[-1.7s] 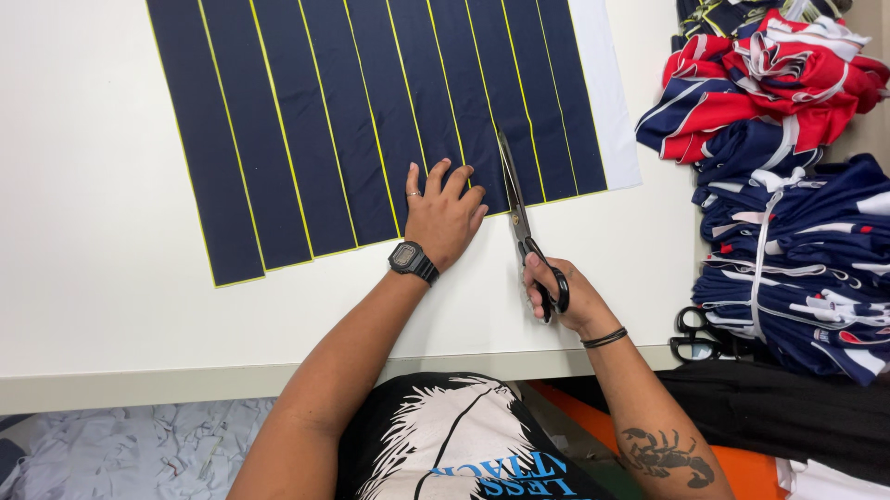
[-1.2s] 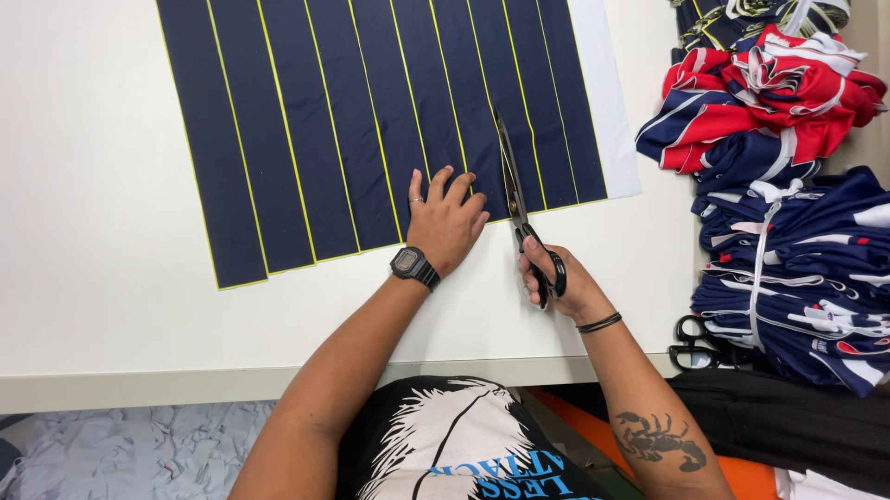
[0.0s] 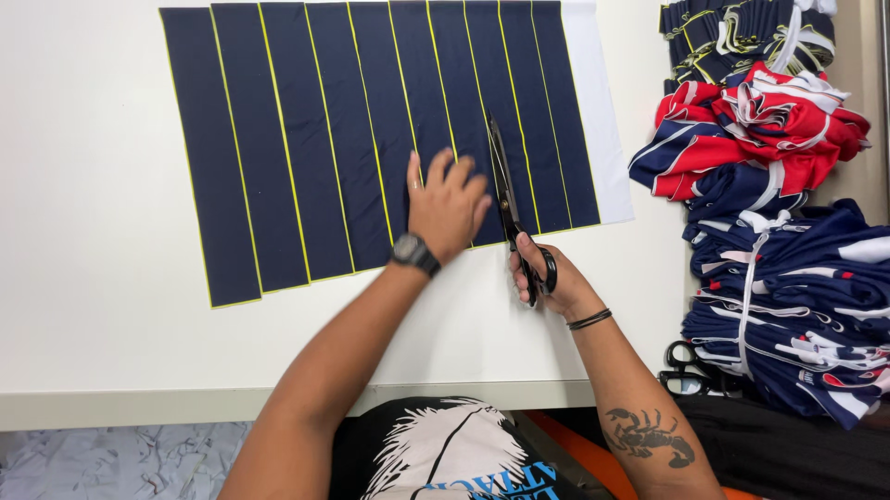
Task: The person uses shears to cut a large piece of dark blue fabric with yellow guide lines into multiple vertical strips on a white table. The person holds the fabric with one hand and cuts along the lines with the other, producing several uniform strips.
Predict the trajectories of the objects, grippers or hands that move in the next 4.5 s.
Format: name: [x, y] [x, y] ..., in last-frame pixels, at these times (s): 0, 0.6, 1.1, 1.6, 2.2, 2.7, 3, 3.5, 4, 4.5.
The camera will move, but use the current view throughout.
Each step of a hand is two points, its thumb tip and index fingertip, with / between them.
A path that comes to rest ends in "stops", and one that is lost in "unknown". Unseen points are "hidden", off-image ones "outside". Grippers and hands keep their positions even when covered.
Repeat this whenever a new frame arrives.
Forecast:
large black-handled shears: [510, 219] [504, 189] [503, 174] [500, 157] [499, 152] [502, 130] [503, 129] [500, 114] [495, 110] [496, 90]
left hand: [485, 203]/[479, 187] [477, 167]/[470, 142] [477, 166]/[469, 142] [477, 165]/[469, 139] [469, 104]/[461, 75] [475, 97]/[465, 69] [475, 94]/[466, 68] [474, 99]/[465, 72] [464, 55]/[455, 27] [468, 49]/[458, 21]
right hand: [521, 233]/[513, 266] [515, 202]/[508, 238] [515, 189]/[507, 228] [511, 170]/[504, 210] [513, 164]/[507, 206] [511, 146]/[507, 187] [510, 144]/[508, 182] [504, 130]/[506, 169] [506, 120]/[500, 165] [505, 100]/[499, 147]

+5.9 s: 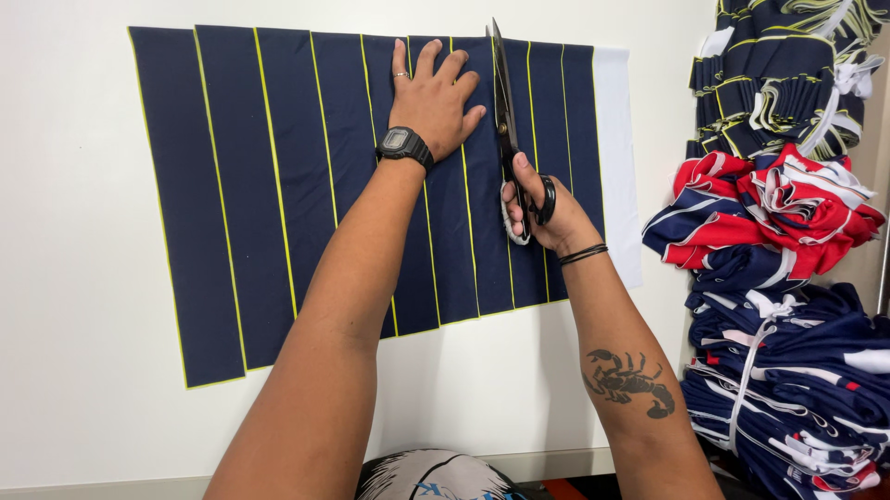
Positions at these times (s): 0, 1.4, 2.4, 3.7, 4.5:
large black-handled shears: [508, 142] [522, 397] [516, 394] [513, 349] [513, 340]
left hand: [479, 111]/[472, 80] [471, 324]/[471, 312] stops
right hand: [520, 153]/[508, 197] [537, 450]/[523, 459] [525, 440]/[519, 461] [524, 386]/[510, 410] [516, 383]/[514, 407]

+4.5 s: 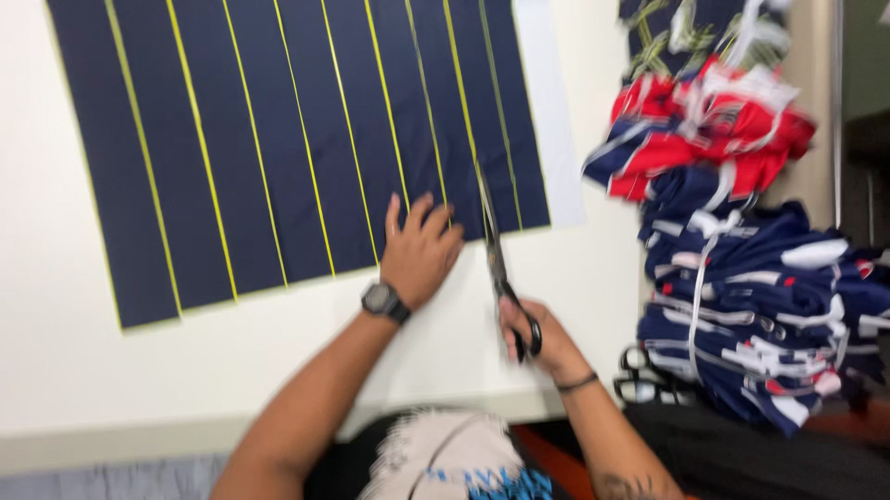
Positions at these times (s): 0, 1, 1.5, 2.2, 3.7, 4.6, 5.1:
large black-handled shears: [498, 265] [502, 267] [502, 268] [499, 236] [493, 205] [489, 192] [487, 174]
left hand: [459, 247]/[458, 233] [467, 218]/[459, 198] [471, 220]/[460, 197] [472, 223]/[458, 196] [465, 170]/[452, 146] stops
right hand: [503, 301]/[506, 328] [518, 309]/[502, 316] [513, 317]/[508, 324] [518, 264]/[505, 288] [507, 224]/[501, 257] [501, 210]/[497, 246] [496, 189]/[496, 226]

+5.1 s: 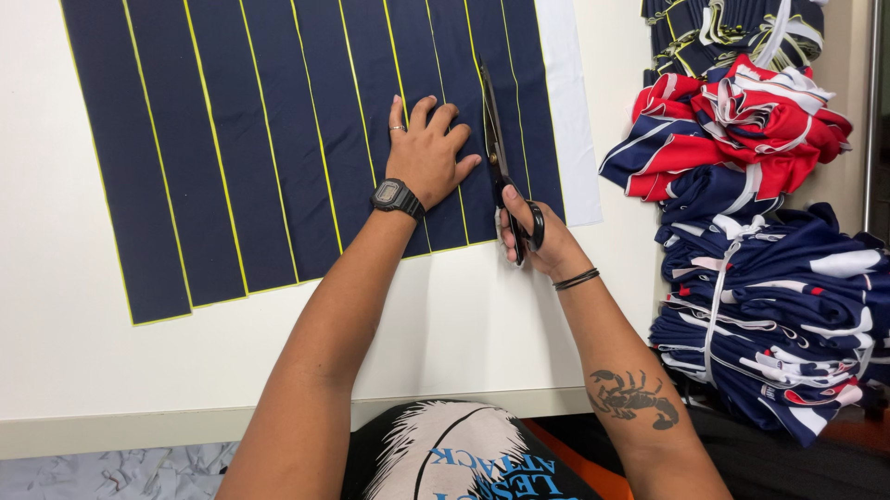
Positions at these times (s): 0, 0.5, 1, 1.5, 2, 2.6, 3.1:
large black-handled shears: [499, 167] [490, 165] [491, 141] [490, 133] [488, 103] [490, 101] [492, 81]
left hand: [474, 161]/[463, 135] [463, 114]/[455, 88] [463, 109]/[452, 83] [463, 108]/[451, 83] [464, 106]/[452, 81] [464, 56]/[457, 22] [463, 53]/[455, 24]
right hand: [510, 184]/[506, 223] [503, 185]/[498, 227] [502, 160]/[497, 203] [497, 150]/[497, 194] [497, 116]/[493, 166] [505, 115]/[500, 166] [505, 94]/[500, 146]

